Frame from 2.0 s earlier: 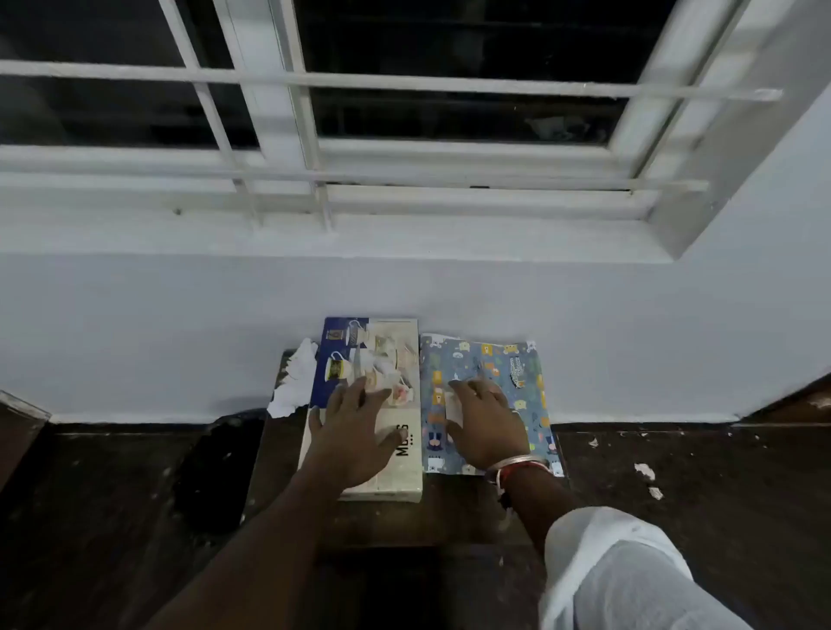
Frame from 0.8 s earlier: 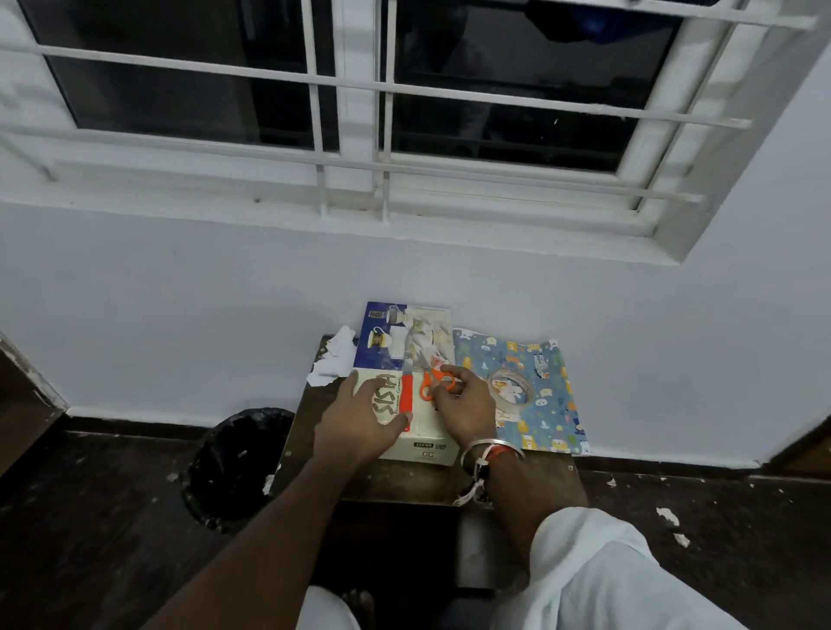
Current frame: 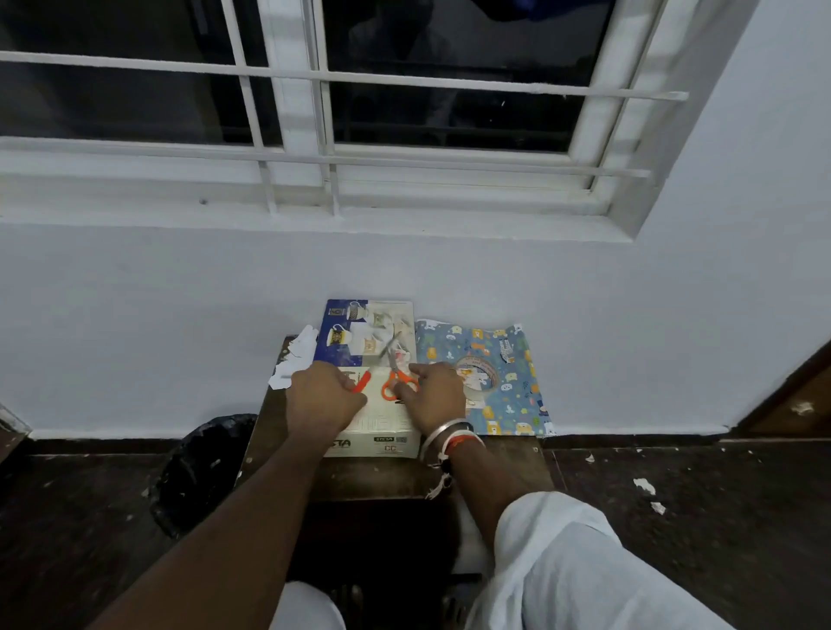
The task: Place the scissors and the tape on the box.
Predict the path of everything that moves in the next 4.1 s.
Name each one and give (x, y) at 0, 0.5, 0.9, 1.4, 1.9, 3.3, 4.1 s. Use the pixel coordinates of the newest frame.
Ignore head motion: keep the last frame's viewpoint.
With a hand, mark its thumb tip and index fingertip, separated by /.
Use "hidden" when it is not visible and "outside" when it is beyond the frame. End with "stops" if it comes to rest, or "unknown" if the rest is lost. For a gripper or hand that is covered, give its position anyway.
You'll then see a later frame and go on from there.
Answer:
roll of clear tape: (475, 378) (475, 378) (475, 378) (475, 378) (475, 378) (446, 338) (393, 357)
red-handled knife: (370, 370) (501, 373) outside outside hidden hidden hidden
left hand: (365, 390)/(347, 383) (500, 441)/(493, 438) (661, 589)/(639, 582) (708, 614)/(667, 605) (607, 493)/(588, 480) (395, 395)/(357, 368) (387, 371)/(382, 375)
right hand: (395, 380)/(413, 368) (514, 406)/(505, 408) outside outside (597, 516)/(593, 487) (440, 364)/(441, 358) (394, 386)/(400, 367)

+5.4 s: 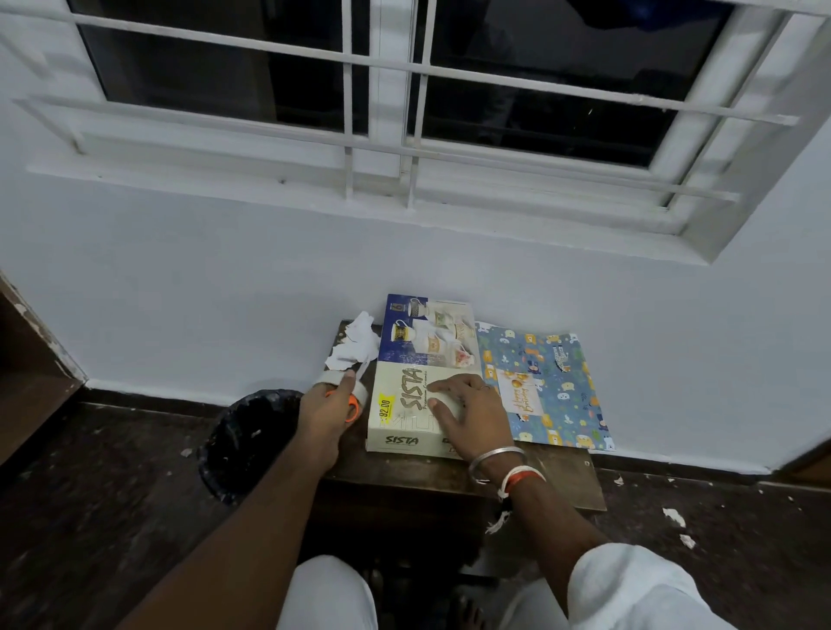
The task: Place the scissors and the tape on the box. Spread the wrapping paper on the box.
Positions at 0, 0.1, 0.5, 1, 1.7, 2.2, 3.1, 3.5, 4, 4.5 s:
blue patterned wrapping paper: (543, 387) (543, 387) (543, 387) (543, 387) (570, 386) (576, 399) (569, 390) (572, 392) (555, 383) (592, 311)
orange-handled scissors: (353, 397) (342, 384) (344, 386) (347, 387) (389, 373) (382, 386) (411, 335) (495, 341) (491, 354) (460, 321)
roll of clear tape: (340, 387) (337, 381) (336, 368) (337, 375) (387, 357) (378, 375) (402, 319) (492, 319) (487, 335) (452, 310)
small white gift card: (519, 394) (519, 394) (519, 394) (519, 394) (519, 394) (519, 394) (519, 394) (519, 394) (564, 397) (631, 278)
left hand: (348, 373)/(339, 379) (354, 374)/(337, 375) (362, 380)/(343, 373) (363, 384)/(345, 377) (411, 372)/(393, 365) (398, 386)/(372, 376) (437, 331)/(419, 327) (511, 341)/(499, 332) (509, 348)/(491, 345) (477, 313)/(455, 316)
right hand: (431, 400)/(428, 389) (431, 400)/(427, 389) (434, 399)/(448, 372) (541, 399)/(591, 386) (639, 433)/(640, 427) (618, 433)/(641, 432) (571, 408)/(591, 424) (562, 434)/(632, 388) (569, 395)/(567, 394) (636, 306)/(630, 311)

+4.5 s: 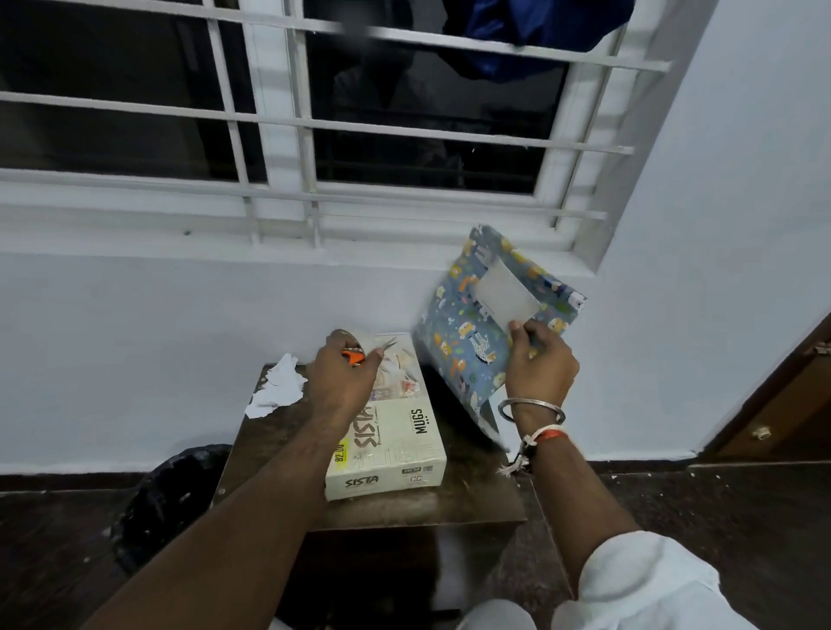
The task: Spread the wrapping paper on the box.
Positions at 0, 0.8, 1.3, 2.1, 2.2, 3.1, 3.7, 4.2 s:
blue patterned wrapping paper: (480, 331) (380, 398) (391, 408) (391, 408) (391, 408) (391, 408) (391, 408) (382, 412)
orange-handled scissors: (361, 355) (303, 374) (361, 387) (375, 354) (393, 349) (435, 375) (456, 388) (457, 388)
roll of clear tape: (345, 346) (301, 356) (360, 368) (374, 336) (396, 328) (469, 355) (471, 368) (455, 379)
small white gift card: (506, 297) (417, 353) (434, 371) (509, 376) (510, 380) (459, 388) stops
left hand: (377, 345)/(357, 350) (337, 364)/(316, 365) (383, 381)/(368, 373) (396, 353)/(382, 351) (412, 348)/(404, 347) (453, 365)/(458, 365) (475, 374)/(470, 362) (356, 393)/(302, 367)
right hand: (517, 322)/(514, 327) (417, 374)/(420, 383) (446, 394)/(438, 401) (520, 393)/(516, 398) (525, 394)/(523, 397) (472, 404)/(466, 388) (472, 413)/(472, 395) (472, 399)/(438, 419)

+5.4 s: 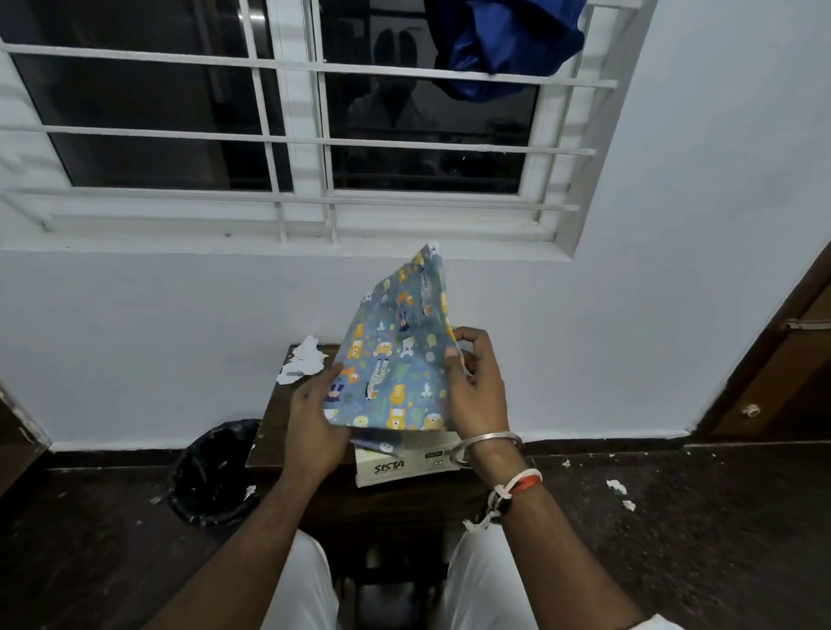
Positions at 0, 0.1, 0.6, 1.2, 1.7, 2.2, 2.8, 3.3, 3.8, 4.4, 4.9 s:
blue patterned wrapping paper: (393, 351) (385, 352) (361, 290) (407, 390) (404, 388) (407, 389) (366, 363) (384, 391) (417, 374) (418, 400) (396, 383)
left hand: (354, 412)/(343, 365) (332, 398)/(335, 360) (323, 311)/(323, 323) (391, 380)/(367, 348) (438, 442)/(442, 414) (345, 334)/(358, 349) (216, 338)/(227, 338) (320, 401)/(262, 375) (326, 405)/(273, 373) (273, 387)/(264, 369) (262, 371)/(244, 365)
right hand: (443, 350)/(441, 341) (430, 342)/(427, 333) (480, 327)/(504, 303) (473, 418)/(486, 402) (459, 414)/(456, 421) (458, 426)/(464, 435) (519, 306)/(502, 300) (482, 304)/(451, 300) (366, 387)/(356, 327) (342, 364)/(329, 369) (417, 251)/(438, 246)

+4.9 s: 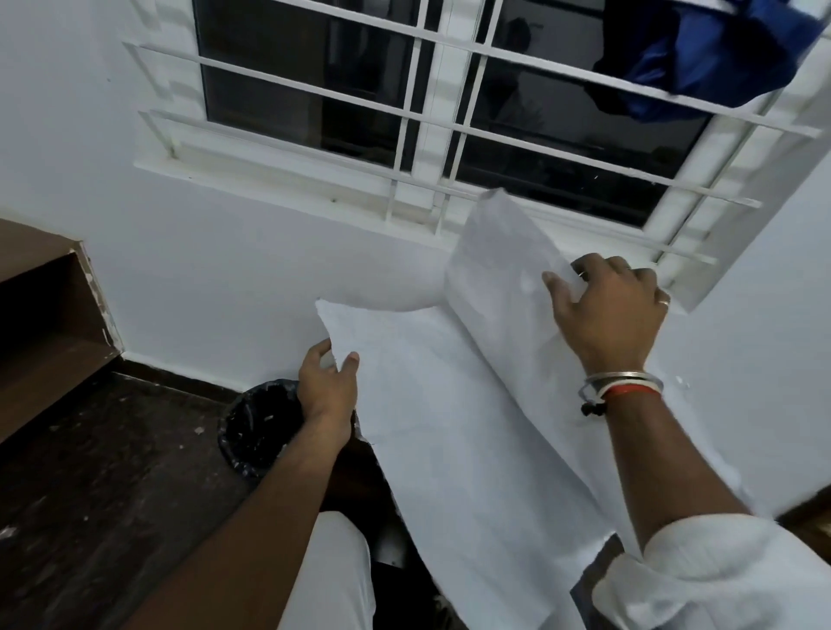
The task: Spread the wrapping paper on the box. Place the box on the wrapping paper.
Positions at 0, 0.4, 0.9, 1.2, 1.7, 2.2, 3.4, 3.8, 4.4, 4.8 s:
cream and blue mug box: hidden hidden hidden hidden hidden hidden (481, 484) (531, 578) (660, 486) (538, 439)
blue patterned wrapping paper: (500, 409) (513, 414) (549, 406) (556, 422) (519, 410) (518, 415) (552, 420) (488, 391) (482, 448) (445, 455)
left hand: (355, 353)/(337, 341) (416, 432)/(374, 391) (395, 326)/(381, 315) (406, 329)/(392, 318) (387, 325)/(358, 302) (378, 355)/(375, 366) (426, 347)/(414, 335) (425, 362)/(418, 361) (405, 411)/(383, 372) (373, 433)/(359, 391)
right hand: (558, 274)/(580, 274) (580, 311)/(589, 293) (727, 311)/(764, 268) (575, 395)/(582, 352) (492, 510)/(495, 408) (506, 493)/(483, 429) (538, 487)/(546, 491) (656, 515)/(621, 507) (790, 546)/(712, 509) (572, 492)/(573, 489)

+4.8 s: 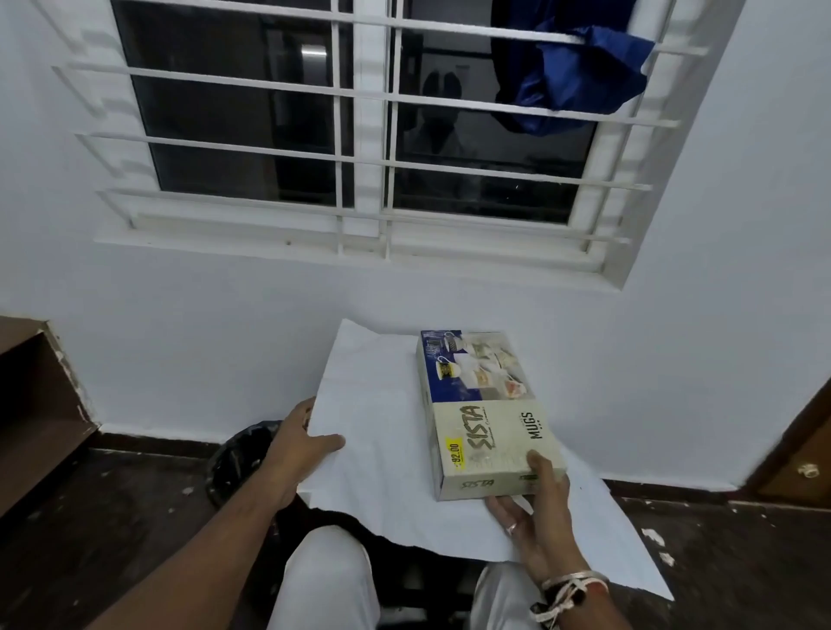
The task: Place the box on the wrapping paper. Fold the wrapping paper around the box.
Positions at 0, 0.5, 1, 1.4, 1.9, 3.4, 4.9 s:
cream and blue mug box: (483, 409) (455, 430) (475, 411) (445, 420) (445, 422) (483, 424) (484, 438)
blue patterned wrapping paper: (415, 448) (448, 456) (411, 425) (425, 444) (509, 455) (505, 454) (444, 441)
left hand: (345, 439)/(328, 404) (346, 395)/(339, 414) (325, 355)/(327, 361) (330, 353)/(338, 368) (410, 343)/(413, 359) (470, 405)/(452, 386) (431, 412)/(434, 392)
right hand: (527, 456)/(533, 456) (498, 464)/(500, 478) (510, 468)/(497, 454) (481, 461)/(472, 448) (479, 457)/(475, 447) (479, 443)/(482, 439) (483, 387)/(502, 386)

